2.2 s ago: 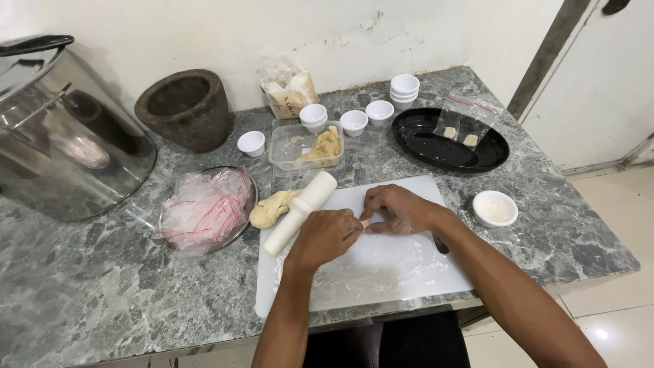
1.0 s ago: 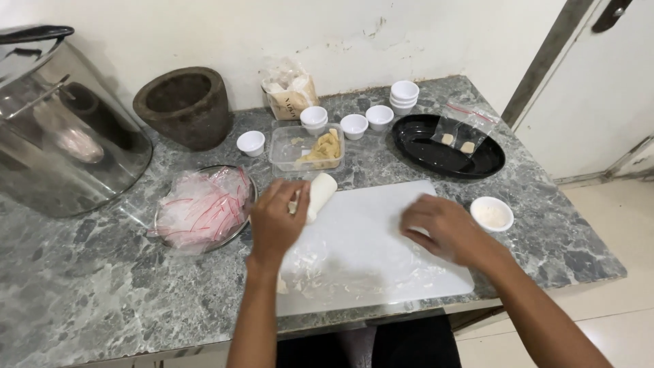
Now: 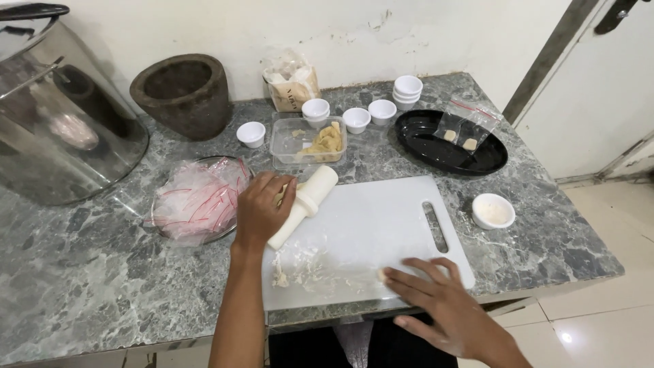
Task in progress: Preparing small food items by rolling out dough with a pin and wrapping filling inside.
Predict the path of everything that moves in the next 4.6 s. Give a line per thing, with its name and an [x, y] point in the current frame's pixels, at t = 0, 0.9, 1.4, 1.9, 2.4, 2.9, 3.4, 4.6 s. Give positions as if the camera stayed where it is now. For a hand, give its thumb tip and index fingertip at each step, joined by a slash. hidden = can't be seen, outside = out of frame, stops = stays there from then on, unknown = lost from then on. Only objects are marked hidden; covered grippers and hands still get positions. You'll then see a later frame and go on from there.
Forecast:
small flat dough square: [382, 275] [361, 242] [332, 253] [336, 263] [335, 260] hidden hidden [293, 263]
right hand: [397, 319]/[388, 282] [368, 266]/[362, 251] [342, 280]/[332, 264] [341, 260]/[333, 250] [338, 270]/[332, 255] [303, 275]/[301, 271] [302, 274]/[297, 269] [300, 271]/[293, 264]

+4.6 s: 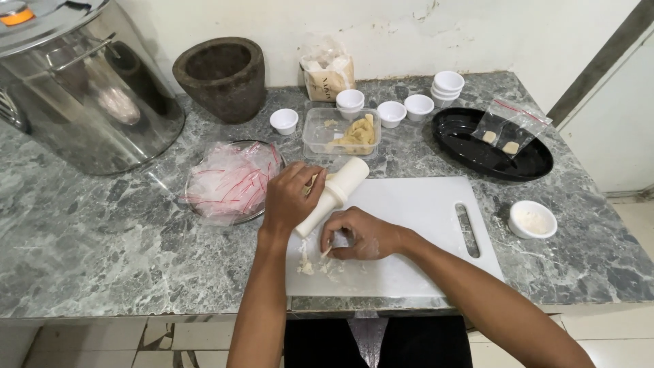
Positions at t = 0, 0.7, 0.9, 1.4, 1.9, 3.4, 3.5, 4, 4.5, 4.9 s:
small flat dough square: [326, 251] [325, 241] [323, 247] [325, 247] [327, 246] [347, 218] [351, 219] [378, 215] stops
left hand: [322, 172]/[318, 170] [322, 173]/[318, 171] [322, 173]/[318, 170] [323, 173]/[320, 171] [324, 173]/[320, 170] [326, 175]/[322, 172] [325, 175]/[323, 172] [324, 175]/[320, 171] [265, 174]/[250, 156] [256, 179]/[249, 173]
right hand: [332, 260]/[325, 253] [327, 252]/[316, 245] [330, 256]/[320, 248] [328, 241]/[315, 239] [328, 255]/[317, 241] [347, 214]/[345, 214] [347, 213]/[345, 210] [375, 211]/[372, 211] [379, 196]/[379, 187] [379, 196]/[378, 189]

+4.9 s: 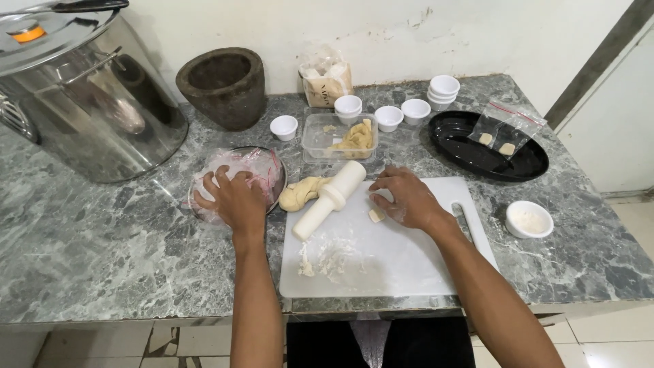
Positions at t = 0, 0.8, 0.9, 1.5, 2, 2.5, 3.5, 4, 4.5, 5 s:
small clear zip bag: hidden [336, 181] [347, 186] [346, 202] [349, 205] [350, 204] [351, 222] [353, 222] [351, 216] [349, 202]
left hand: [256, 185]/[249, 179] [318, 176]/[317, 172] [327, 181]/[328, 178] [337, 230]/[354, 186] [344, 236]/[355, 191] [344, 220]/[348, 187] [353, 240]/[352, 220] [356, 240]/[357, 219] [353, 229]/[356, 209] [349, 211]/[356, 184]
right hand: [375, 199]/[374, 192] [357, 195]/[361, 153] [348, 204]/[351, 159] [355, 200]/[350, 200] [352, 202]/[350, 204] [367, 200]/[364, 183] [357, 244]/[353, 244] [354, 260]/[347, 242] [355, 236]/[351, 232] [392, 191]/[382, 185]

